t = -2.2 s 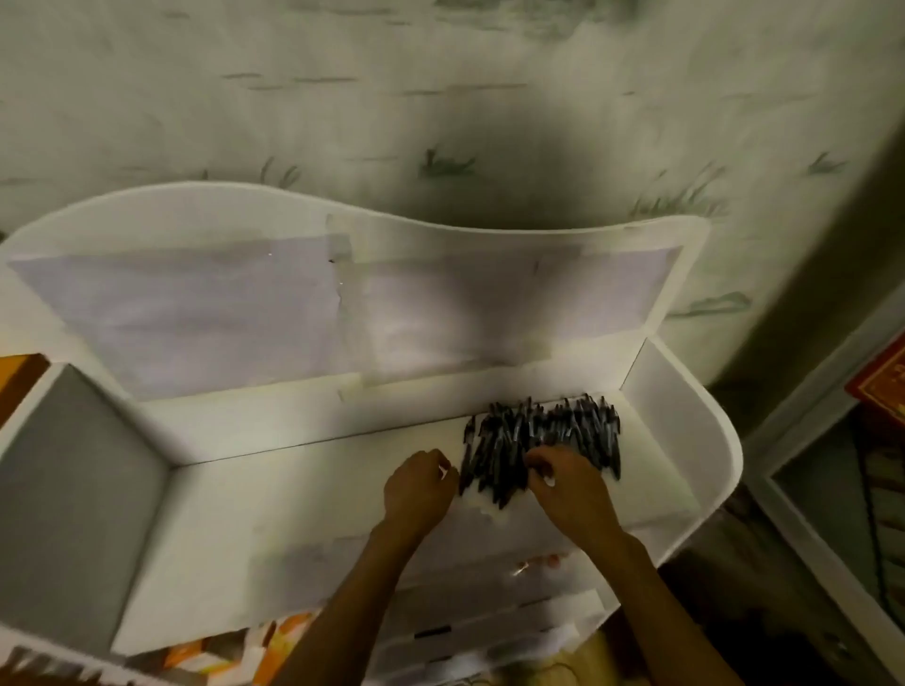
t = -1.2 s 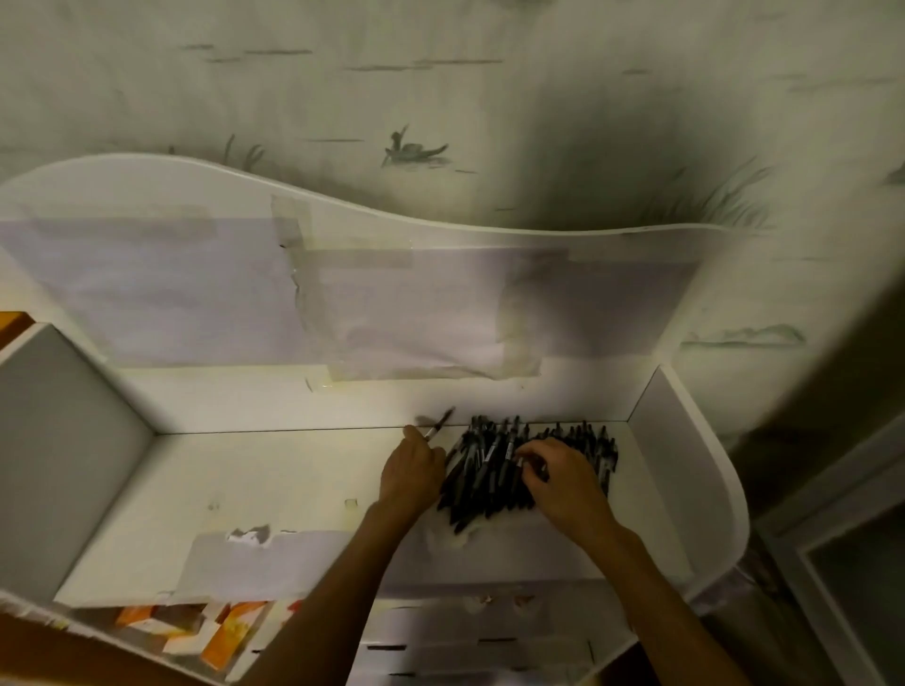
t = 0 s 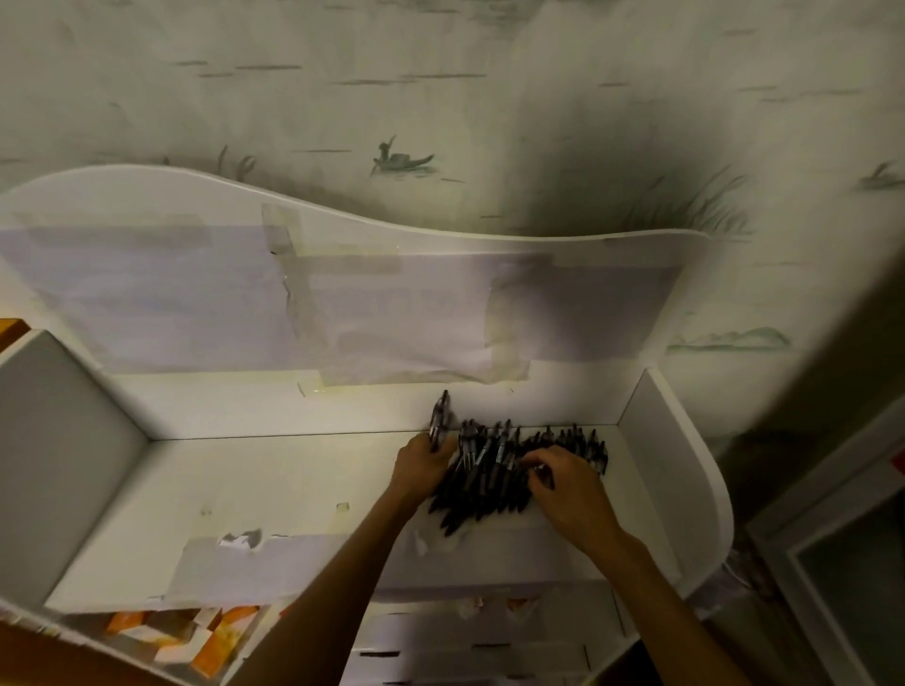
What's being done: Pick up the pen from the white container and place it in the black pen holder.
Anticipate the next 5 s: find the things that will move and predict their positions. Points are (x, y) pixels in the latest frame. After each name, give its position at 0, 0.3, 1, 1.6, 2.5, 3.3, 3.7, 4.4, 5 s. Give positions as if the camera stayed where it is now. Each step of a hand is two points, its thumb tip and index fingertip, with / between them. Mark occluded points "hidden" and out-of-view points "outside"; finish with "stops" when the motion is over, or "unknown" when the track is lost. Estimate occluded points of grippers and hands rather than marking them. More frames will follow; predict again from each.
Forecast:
bunch of black pens: (440, 421) (453, 427) (447, 435) (439, 452) (385, 413) (362, 423) (276, 407) outside outside
left hand: (452, 436)/(446, 456) (469, 447)/(461, 459) (451, 464)/(437, 465) (450, 476)/(417, 475) (400, 421)/(395, 421) (395, 422)/(390, 444) (300, 415)/(289, 446) outside outside
right hand: (531, 471)/(522, 462) (534, 475)/(524, 464) (526, 468)/(515, 457) (511, 462)/(499, 453) (491, 437)/(486, 430) (479, 442)/(474, 430) (370, 430)/(363, 413) outside outside

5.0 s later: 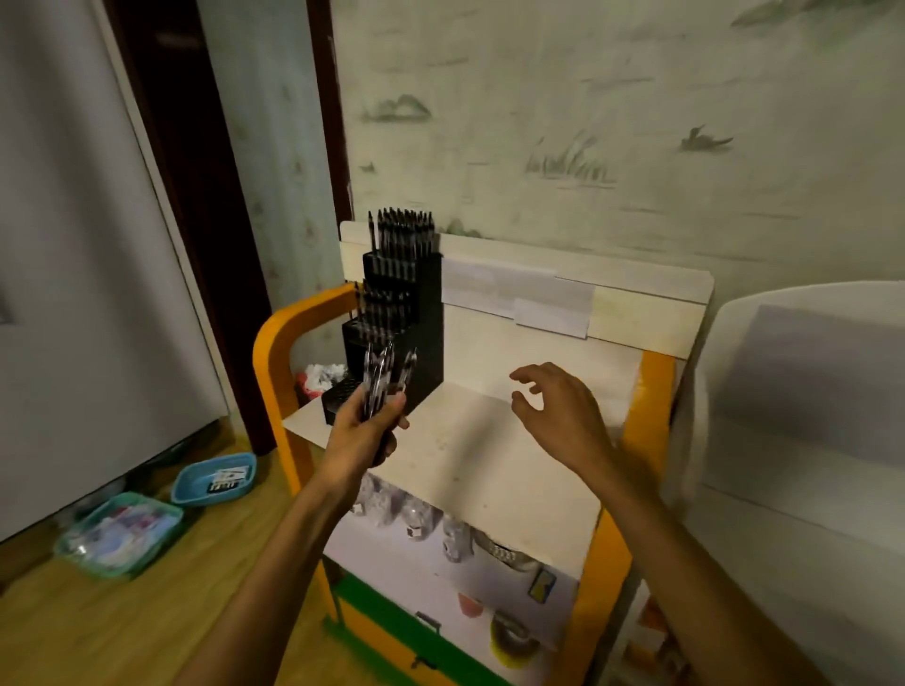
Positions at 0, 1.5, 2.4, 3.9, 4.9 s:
bunch of black pens: (383, 385) (361, 311) (339, 287) (330, 285) (328, 285)
left hand: (399, 395)/(402, 393) (368, 324)/(369, 321) (340, 296)/(348, 299) (330, 288)/(331, 302) (336, 291)/(336, 301)
right hand: (512, 395)/(510, 377) (383, 300)/(382, 308) (398, 285)/(404, 290) (356, 271)/(359, 281) (354, 281)/(355, 281)

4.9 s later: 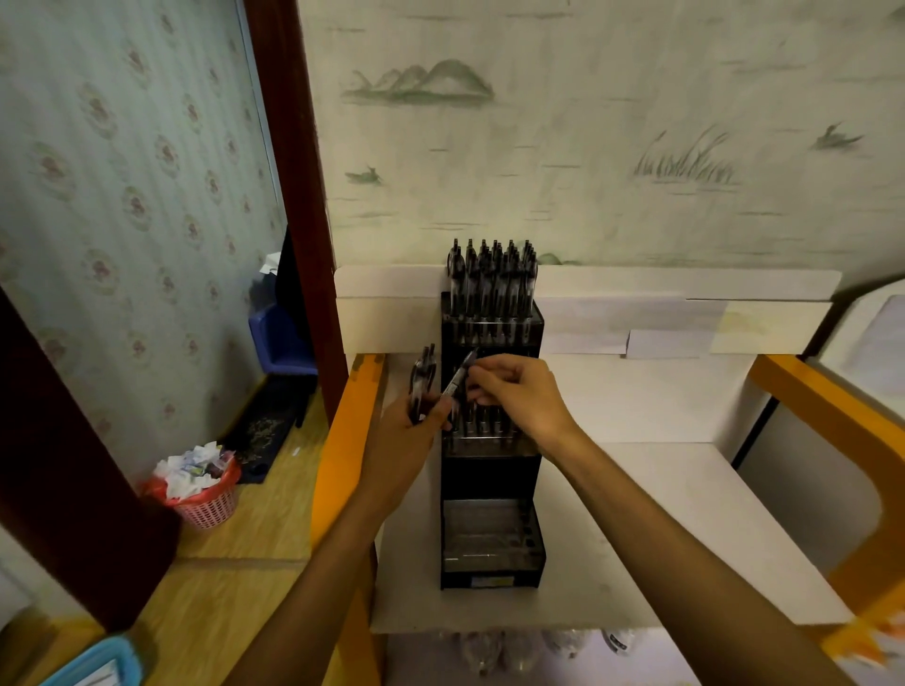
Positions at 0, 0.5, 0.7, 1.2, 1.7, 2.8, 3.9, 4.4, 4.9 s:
black pen: (457, 379) (489, 375) (483, 381) (471, 395) (471, 418) hidden hidden hidden hidden
black pen: hidden hidden hidden hidden hidden hidden (492, 386) (521, 378) (513, 385)
left hand: (444, 395)/(450, 409) (421, 391)/(432, 402) (422, 388)/(426, 381) (414, 385)/(422, 377) (428, 391)/(439, 404) (436, 386)/(439, 412) (490, 398)/(487, 399) (467, 387)/(456, 366) (460, 387)/(451, 368)
right hand: (475, 370)/(467, 369) (506, 348)/(499, 355) (494, 352)/(491, 358) (470, 368)/(472, 386) (468, 397)/(481, 420) (500, 354)/(502, 365) (505, 370)/(496, 375) (531, 354)/(527, 362) (511, 361)/(513, 363)

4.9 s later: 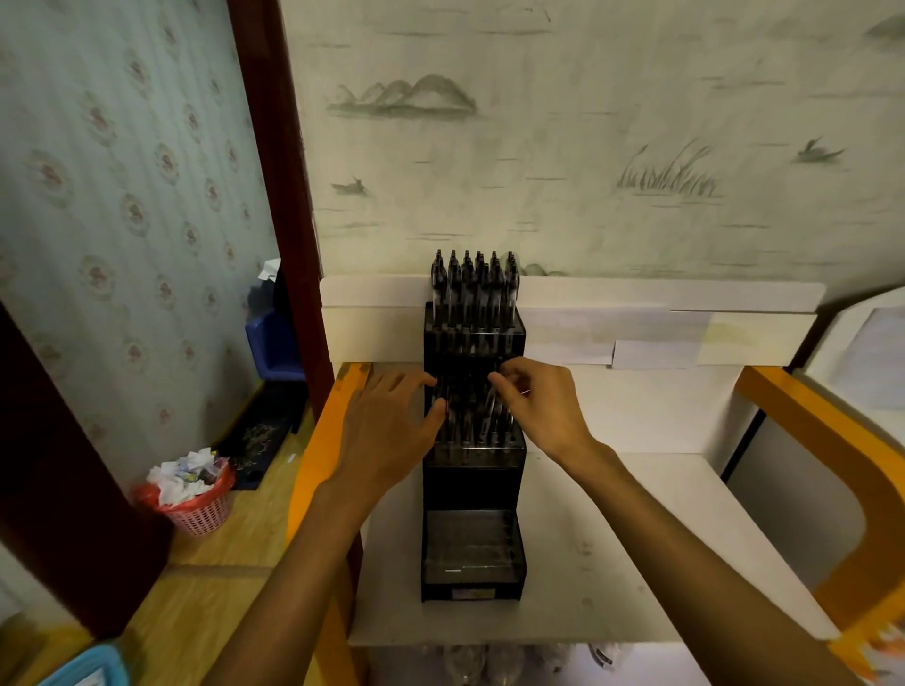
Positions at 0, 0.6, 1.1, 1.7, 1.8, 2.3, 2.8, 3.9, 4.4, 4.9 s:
black pen: (493, 396) (484, 429) hidden hidden hidden hidden hidden hidden hidden hidden
left hand: (439, 397)/(431, 379) (440, 412)/(432, 384) (519, 441)/(515, 416) outside outside outside outside outside outside outside
right hand: (491, 372)/(494, 374) (481, 409)/(493, 422) (555, 433)/(551, 418) outside outside outside outside outside outside outside

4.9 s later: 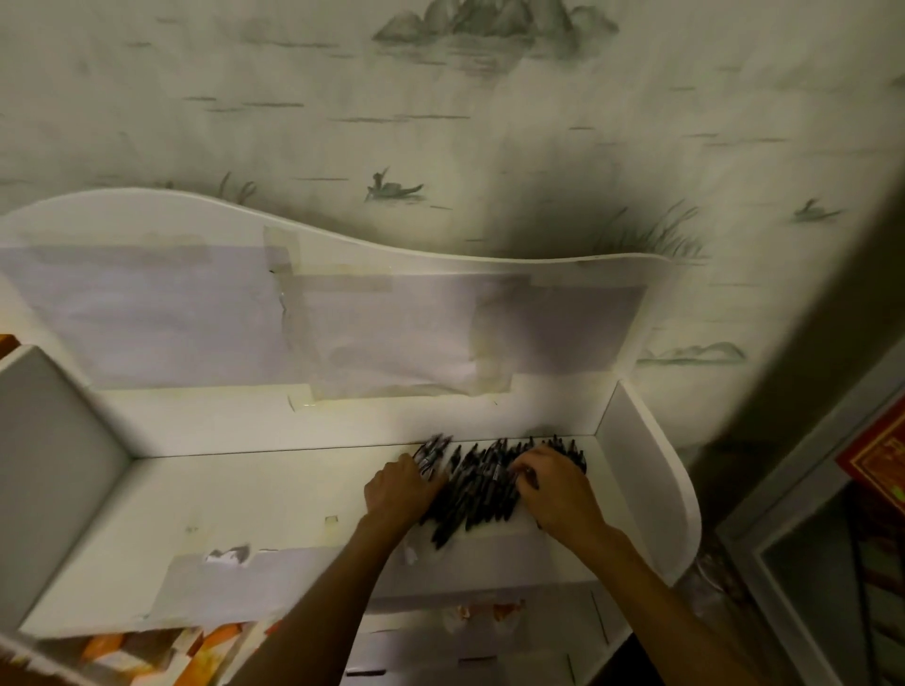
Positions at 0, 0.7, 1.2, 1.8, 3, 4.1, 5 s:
bunch of black pens: (431, 455) (357, 449) (322, 461) (313, 454) outside outside outside
left hand: (447, 470)/(413, 473) (359, 473)/(359, 463) (342, 450)/(339, 458) (331, 455)/(334, 470) outside outside outside
right hand: (521, 469)/(512, 470) (500, 457)/(493, 458) (497, 461)/(490, 462) (467, 459)/(467, 440) outside outside outside

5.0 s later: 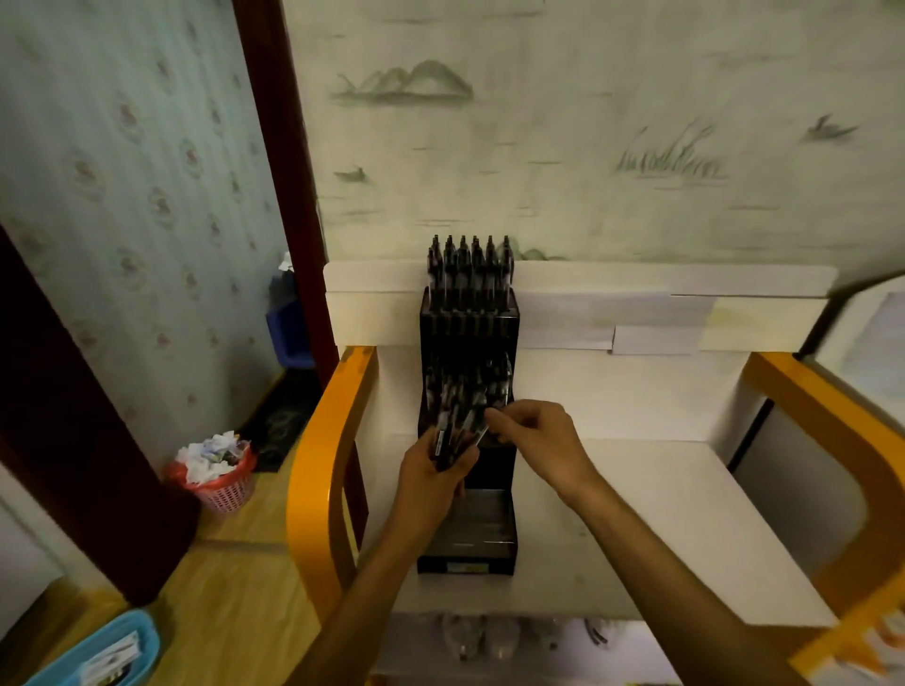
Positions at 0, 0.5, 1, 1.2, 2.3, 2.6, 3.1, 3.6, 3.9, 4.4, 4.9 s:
bunch of black pens: (451, 429) (413, 421) (419, 406) (426, 404) (420, 411) (411, 404) (418, 405) (418, 418) (417, 429) (398, 429) (393, 426)
black pen: (484, 430) (515, 375) (498, 386) (496, 402) hidden hidden hidden hidden hidden hidden hidden
black pen: hidden hidden hidden hidden (523, 367) (516, 373) (508, 393) hidden hidden hidden hidden
black pen: hidden hidden hidden hidden hidden hidden hidden (448, 406) (449, 420) (446, 458) (428, 472)
left hand: (473, 445)/(461, 430) (427, 433)/(431, 426) (425, 425)/(434, 418) (431, 420)/(442, 412) (426, 422)/(443, 425) (419, 418)/(429, 416) (418, 419)/(433, 416) (432, 428)/(442, 430) (428, 437)/(444, 445) (406, 433)/(416, 442) (395, 433)/(407, 433)
right hand: (488, 410)/(488, 425) (528, 359)/(521, 366) (501, 362)/(503, 384) (496, 381)/(505, 404) (535, 349)/(527, 355) (522, 354)/(519, 371) (506, 370)/(513, 389) (479, 394)/(478, 413) (461, 407)/(458, 401) (454, 434)/(455, 430) (434, 452)/(441, 467)

